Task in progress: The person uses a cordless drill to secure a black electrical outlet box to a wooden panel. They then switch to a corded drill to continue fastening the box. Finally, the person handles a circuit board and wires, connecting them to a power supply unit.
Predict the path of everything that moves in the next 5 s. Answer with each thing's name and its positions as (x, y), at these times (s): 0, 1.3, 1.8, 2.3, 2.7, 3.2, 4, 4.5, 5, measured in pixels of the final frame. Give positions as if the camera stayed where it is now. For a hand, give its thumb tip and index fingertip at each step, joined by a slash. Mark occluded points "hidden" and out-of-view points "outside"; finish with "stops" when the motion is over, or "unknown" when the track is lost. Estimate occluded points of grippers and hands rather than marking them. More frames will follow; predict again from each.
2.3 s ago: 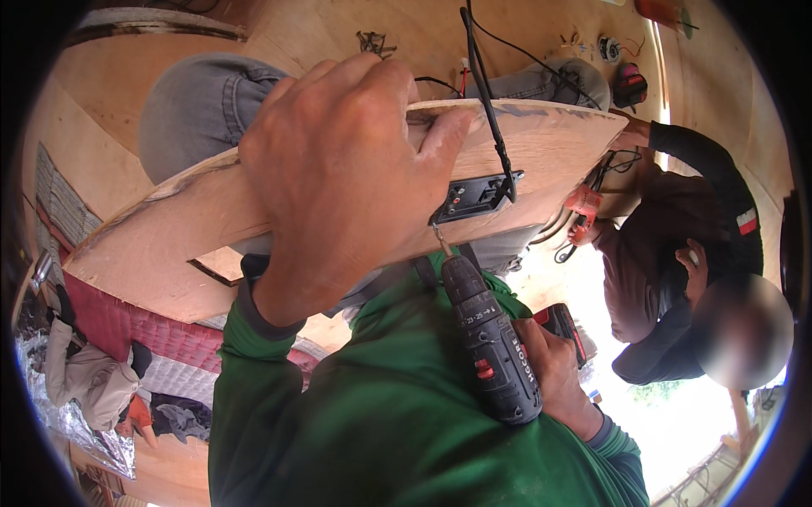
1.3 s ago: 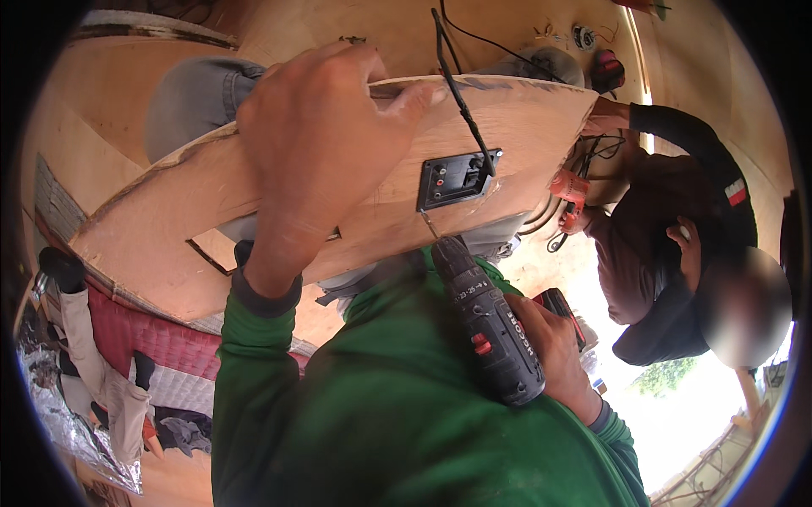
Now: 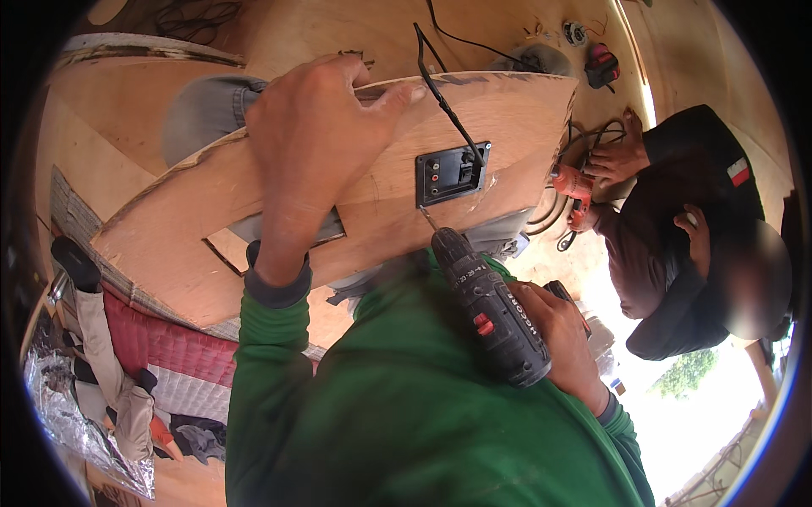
black cordless drill: (500, 314) (490, 316) (492, 320) (493, 324) (495, 319) (497, 319) (487, 320) (522, 364) (546, 189)
wooden panel with black outlet box: (355, 188) (362, 174) (362, 175) (364, 176) (366, 170) (358, 168) (363, 175) (422, 176) (555, 325)
left hand: (409, 90)/(350, 91) (402, 99)/(355, 89) (401, 101)/(354, 89) (401, 99)/(354, 85) (411, 94)/(350, 95) (410, 92)/(351, 93) (407, 91)/(352, 90) (385, 82)/(340, 82) (539, 203)/(511, 134)
right hand: (503, 326)/(502, 286) (488, 323)/(514, 311) (486, 327)/(510, 303) (503, 331)/(507, 295) (506, 317)/(510, 270) (504, 319)/(508, 270) (495, 326)/(506, 300) (542, 370)/(547, 323) (548, 203)/(616, 112)

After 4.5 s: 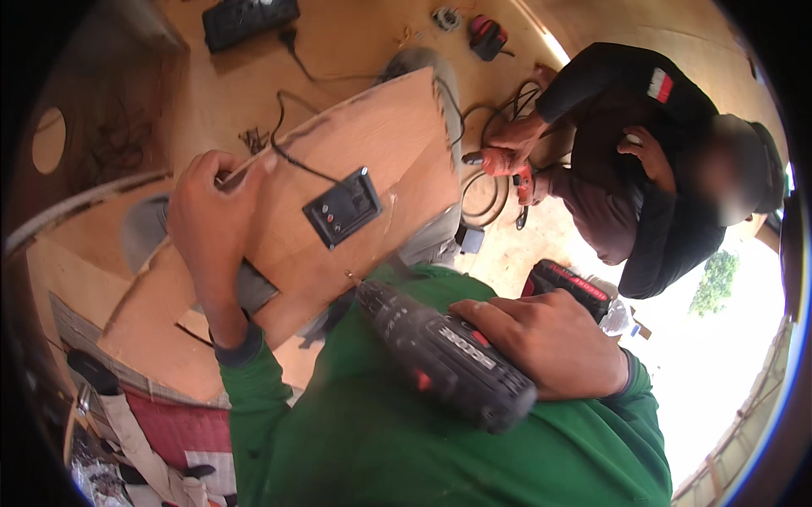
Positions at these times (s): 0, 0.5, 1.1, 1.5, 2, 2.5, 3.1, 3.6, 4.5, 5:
black cordless drill: (459, 357) (348, 209) (388, 208) (413, 195) (402, 173) (397, 183) (368, 199) (368, 185) (367, 185) (445, 135)
wooden panel with black outlet box: (302, 226) (264, 238) stops
left hand: (258, 159)/(231, 172) (306, 226)/(308, 173) (262, 203)/(301, 141) (364, 229)/(409, 117) (408, 237)/(416, 118) (376, 204)/(356, 134) (373, 275)/(303, 153) (349, 232)/(294, 136) (308, 207)/(266, 138) (423, 141)/(389, 97)
right hand: (485, 358)/(471, 311) (371, 210)/(338, 111) (642, 271)/(542, 93) (677, 277)/(580, 93) (677, 267)/(611, 98) (692, 176)/(600, 56) (406, 219)/(404, 141) (396, 193)/(391, 109) (352, 196)/(354, 142) (415, 181)/(454, 114)

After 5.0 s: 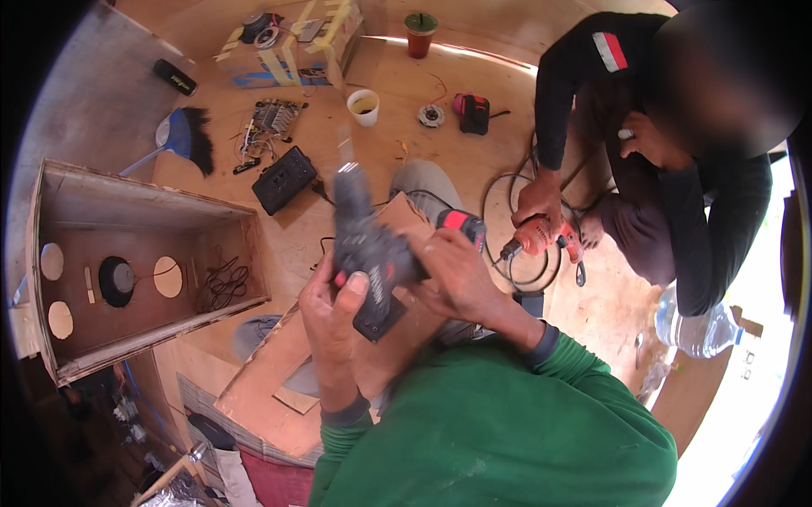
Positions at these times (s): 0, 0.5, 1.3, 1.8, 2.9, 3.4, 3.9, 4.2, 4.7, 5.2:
black cordless drill: (381, 260) (465, 121) (486, 142) (477, 71) stops
red corded drill: (538, 234) (538, 234) (538, 234) (528, 220) (551, 219) (485, 332) (478, 337) (458, 358) (468, 363) (477, 366)
wooden panel with black outlet box: (340, 336) (340, 336) (352, 330) (349, 333) (348, 338) (346, 345) (343, 345) (343, 346) (340, 352) (338, 353)
left hand: (356, 274)/(352, 241) (286, 293)/(275, 288) (297, 295)/(292, 293) (295, 297)/(290, 295) (334, 292)/(312, 278) (359, 312)/(319, 277) (361, 307)/(322, 274) (361, 307)/(325, 275) stops
right hand: (409, 285)/(403, 232) (456, 152)/(475, 148) (468, 159)/(486, 164) (546, 197)/(560, 192) (593, 243)/(566, 244) (525, 356)/(525, 321) (525, 362)/(518, 336) (498, 380)/(491, 355) (493, 403)/(486, 371) (492, 407)/(484, 374)

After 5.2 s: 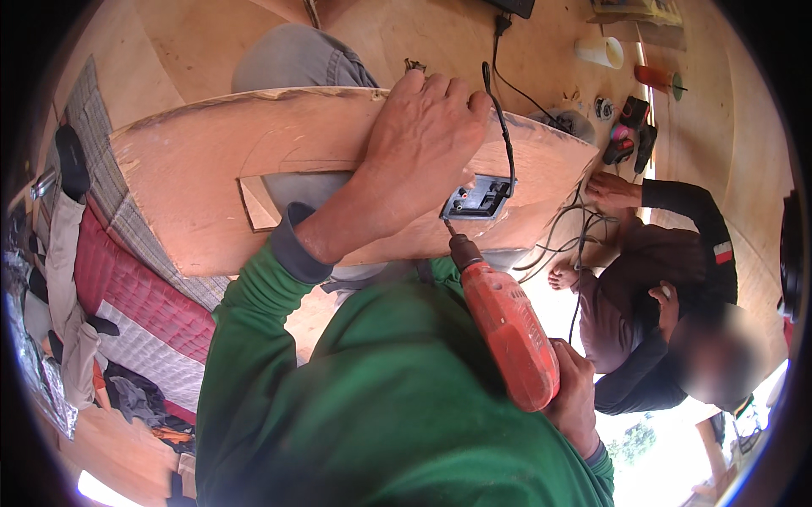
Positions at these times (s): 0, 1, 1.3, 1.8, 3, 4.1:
red corded drill: (507, 330) (499, 338) (499, 335) (495, 339) (524, 253) (517, 235)
left hand: (459, 172)/(468, 111) (457, 174)/(469, 109) (459, 172)/(470, 110) (464, 169)/(467, 118) (554, 202)/(546, 189) (539, 247)/(544, 209)
right hand: (511, 381)/(531, 352) (496, 392)/(525, 335) (501, 382)/(534, 318) (503, 375)/(536, 316) (559, 315)/(608, 275) (584, 111)/(584, 109)

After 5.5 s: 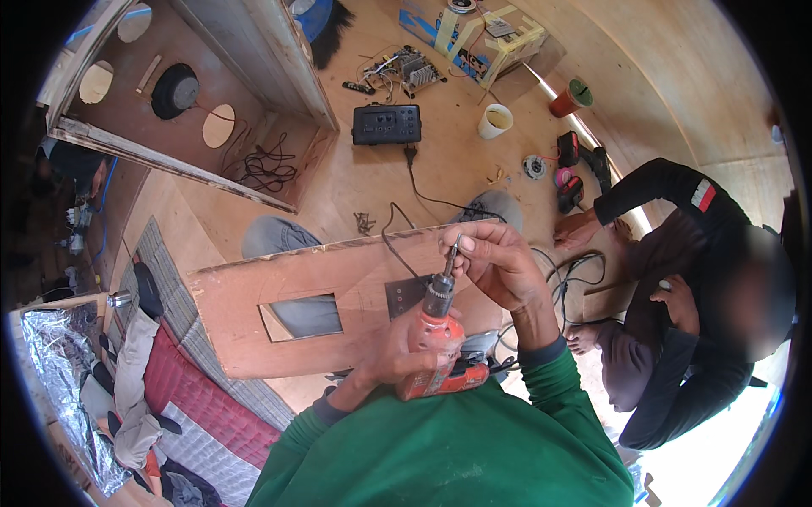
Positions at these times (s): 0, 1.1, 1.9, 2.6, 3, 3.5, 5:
red corded drill: (431, 349) (514, 361) (494, 385) (487, 387) (486, 392) (484, 396) (481, 398)
small screw: (457, 240) (499, 244) (436, 312) stops
left hand: (444, 361)/(455, 313) (527, 339)/(526, 319) (381, 230)/(365, 242) (382, 233)/(364, 250) (383, 236)/(365, 253) stops
right hand: (467, 241)/(447, 238) (502, 402)/(530, 359) (496, 435)/(508, 388) (486, 430)/(502, 378) stops

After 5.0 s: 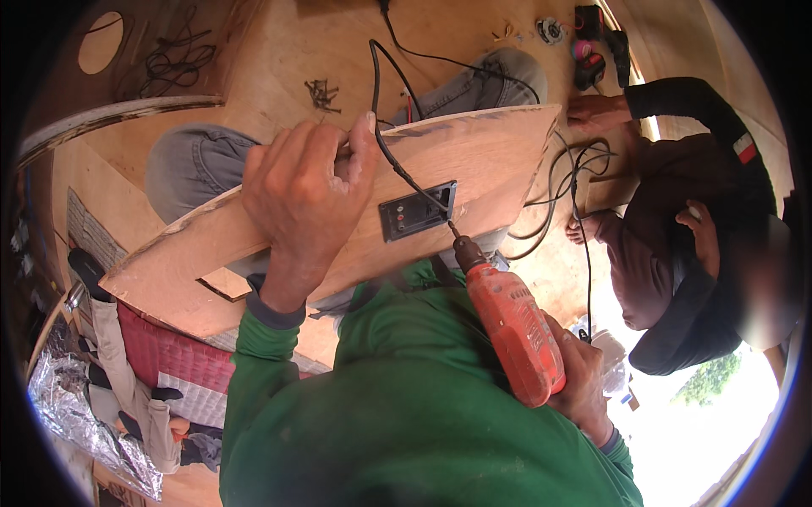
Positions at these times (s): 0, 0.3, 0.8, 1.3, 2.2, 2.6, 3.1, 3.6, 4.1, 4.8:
red corded drill: (513, 330) (515, 326) (521, 332) (501, 253) (442, 250) (452, 271) (461, 282) (464, 278) (465, 284) (503, 246)
wooden panel with black outlet box: (341, 218) (341, 219) (338, 216) (325, 207) stops
small screw: hidden hidden hidden hidden hidden (538, 33) (566, 140) (563, 138) (555, 142) (473, 31)
left hand: (366, 124)/(340, 157) (367, 123)/(341, 157) (358, 121)/(333, 147) (435, 195)/(460, 182) (460, 281)/(448, 190) (469, 301)/(466, 210) (483, 315)/(481, 222) (484, 314)/(481, 224) (487, 314)/(483, 244) (535, 265)/(519, 198)
right hand: (517, 372)/(541, 310) (519, 369)/(542, 311) (549, 372)/(562, 315) (512, 305)/(565, 252) (502, 54)/(503, 52) (543, 42)/(537, 37) (585, 149)/(560, 127) (583, 138)/(549, 125) (569, 143)/(534, 130) (522, 357)/(550, 234)

